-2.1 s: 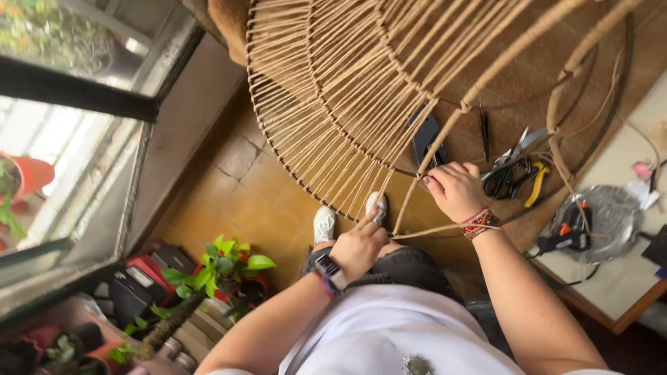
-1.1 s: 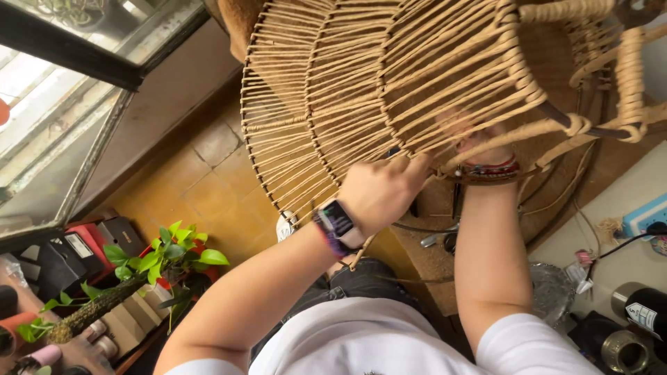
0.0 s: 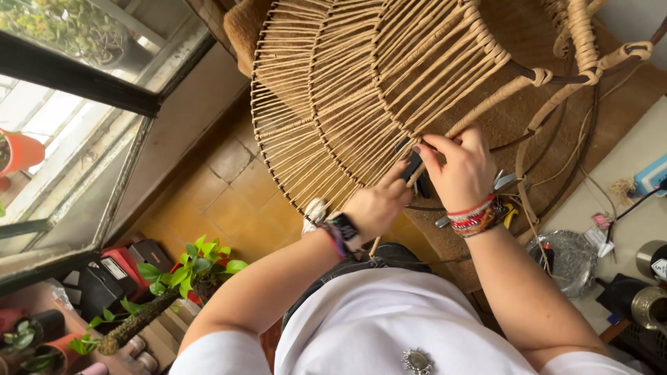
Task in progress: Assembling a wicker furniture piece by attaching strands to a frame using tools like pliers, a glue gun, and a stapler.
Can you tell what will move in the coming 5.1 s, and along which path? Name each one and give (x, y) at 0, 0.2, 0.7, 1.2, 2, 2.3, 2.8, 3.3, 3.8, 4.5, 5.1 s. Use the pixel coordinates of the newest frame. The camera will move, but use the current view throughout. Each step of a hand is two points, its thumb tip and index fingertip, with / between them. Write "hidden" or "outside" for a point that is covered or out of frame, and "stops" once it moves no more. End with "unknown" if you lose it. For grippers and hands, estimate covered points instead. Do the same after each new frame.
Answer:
short tan weaving strand: (413, 146) (414, 146) (402, 157) (406, 149) (409, 150) (409, 152) (414, 147) (460, 133) hidden hidden hidden
left hand: (404, 199)/(405, 197) (406, 199)/(403, 194) (388, 222)/(368, 224) (398, 165)/(402, 176) (415, 165)/(415, 187) (426, 159)/(435, 181) (401, 189)/(398, 202) (447, 148)/(450, 135) (454, 159)/(456, 162) (469, 143)/(468, 145) (478, 130)/(466, 121)
right hand: (421, 147)/(429, 141) (422, 146)/(432, 138) (429, 145)/(428, 143) (431, 142)/(431, 139) (424, 142)/(429, 138) (416, 142)/(419, 148) (431, 136)/(424, 134) (440, 144)/(427, 148) (478, 219)/(480, 209) (517, 228)/(538, 227) (414, 196)/(427, 177)

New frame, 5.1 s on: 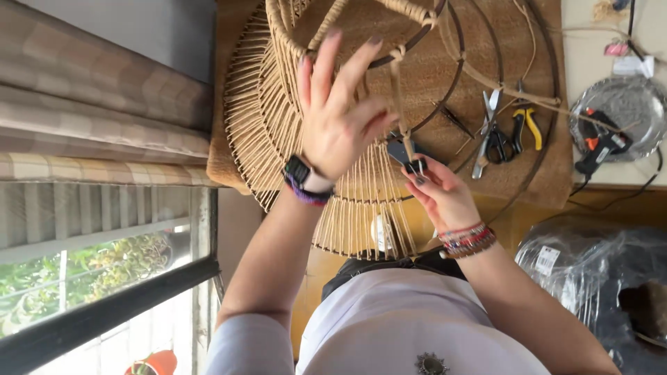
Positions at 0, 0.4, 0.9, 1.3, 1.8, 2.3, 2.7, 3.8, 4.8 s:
yellow-handled pliers: (524, 120) (524, 120) (524, 120) (524, 120) (524, 120) (523, 115) (548, 144) (468, 170) (437, 129)
black binder clip: (415, 167) (402, 150) (400, 144) (398, 143) (390, 146) stops
short tan weaving strand: hidden hidden hidden hidden hidden hidden (405, 90) (393, 107) (397, 128)
left hand: (401, 107)/(385, 110) (397, 97)/(376, 106) (405, 94)/(383, 103) (404, 99)/(386, 103) (404, 136)/(402, 129) (385, 112)/(401, 98) (398, 105)/(393, 106) (391, 111)/(383, 114) (400, 140)/(395, 141)
right hand: (417, 181)/(414, 158) (400, 166)/(401, 159) (393, 157)/(402, 154) (387, 155)/(397, 159) (501, 156)/(510, 143) (512, 130)/(533, 134) (551, 158)/(565, 164) (486, 190)/(475, 178) (472, 123)/(458, 113)

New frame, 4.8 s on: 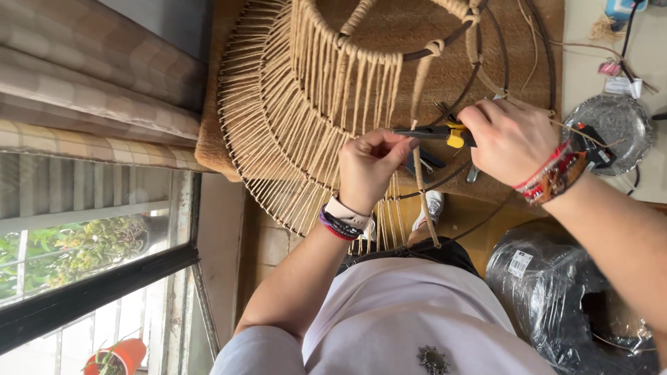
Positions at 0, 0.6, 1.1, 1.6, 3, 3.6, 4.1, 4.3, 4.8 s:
yellow-handled pliers: (454, 134) (430, 122) (425, 122) (429, 121) (536, 156) (526, 102) stops
long tan cord from the roll: (620, 344) (620, 344) (620, 344) (620, 344) (620, 344) (660, 342) outside (656, 329) outside
short tan weaving strand: (411, 129) (386, 133) (378, 132) (383, 134) hidden hidden hidden hidden hidden
left hand: (413, 142)/(407, 143) (394, 145)/(394, 143) (393, 142)/(392, 139) (394, 143)/(391, 138) (531, 219)/(527, 222) outside outside outside outside
right hand: (483, 131)/(471, 119) (464, 102)/(453, 103) (467, 105)/(453, 104) (472, 112)/(459, 105) (501, 174)/(524, 172) (556, 235)/(581, 228) (609, 310)/(614, 318) (588, 296)/(586, 307) (626, 304)/(626, 301)

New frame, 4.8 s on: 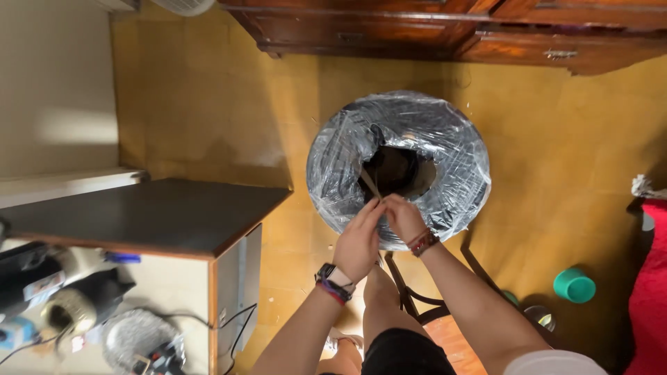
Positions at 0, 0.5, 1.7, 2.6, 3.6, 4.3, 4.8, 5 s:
long tan cord from the roll: (372, 185) outside outside outside outside outside outside hidden
left hand: (372, 231)/(385, 207) (314, 325)/(322, 326) outside outside outside outside outside outside
right hand: (385, 208)/(380, 211) (432, 317)/(435, 312) outside outside outside outside outside outside

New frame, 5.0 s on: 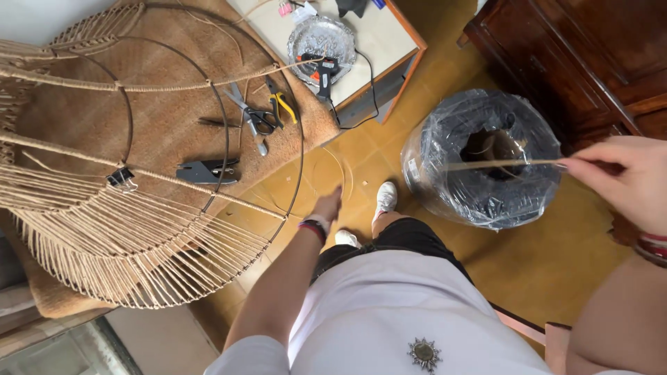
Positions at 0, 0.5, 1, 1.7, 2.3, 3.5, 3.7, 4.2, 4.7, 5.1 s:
long tan cord from the roll: (479, 165) (432, 162) (441, 129) (457, 109) (467, 120) (442, 108) (456, 110) (435, 98) (421, 105) (416, 114)
left hand: (341, 183)/(339, 206) (372, 186)/(377, 183) (430, 142)/(434, 140) (484, 128)/(456, 95) (487, 128)/(465, 116) (367, 167)/(368, 183) (417, 141)/(395, 121) (400, 159)/(366, 155) (380, 169)/(352, 166) (357, 208)/(357, 202)
right hand: (561, 159)/(566, 160) (485, 151)/(490, 149) (460, 119)/(462, 119) (472, 100)/(478, 98) (480, 118)/(476, 111) (527, 50)/(517, 50) (502, 77)/(500, 76) (514, 55)/(515, 51) (505, 53)/(503, 50) (486, 40)/(498, 35)

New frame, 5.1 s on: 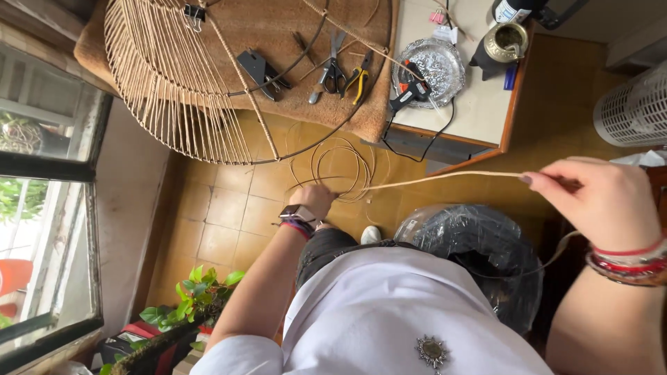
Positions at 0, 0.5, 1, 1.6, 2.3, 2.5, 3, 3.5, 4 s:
black-handled scissors: (332, 69) (332, 69) (332, 69) (338, 54) (389, 146) (456, 164) (543, 218) (596, 264) (538, 219)
long tan cord from the roll: (432, 178) (396, 163) (330, 116) (293, 107) (374, 101) (421, 132) (540, 203) (598, 244) (538, 201)
left hand: (330, 199)/(335, 196) (313, 190)/(303, 201) (304, 124)/(311, 134) (272, 112)/(285, 114) (346, 112)/(362, 114) (398, 134)/(410, 143) (525, 197)/(529, 212) (594, 221)/(601, 237) (528, 191)/(531, 202)
right hand: (528, 175)/(542, 181) (471, 135)/(479, 136) (350, 102)/(345, 97) (336, 78)/(348, 74) (382, 176)/(384, 151) (438, 189)/(441, 174) (505, 239)/(514, 229) (554, 275)/(561, 264) (509, 239)/(517, 223)

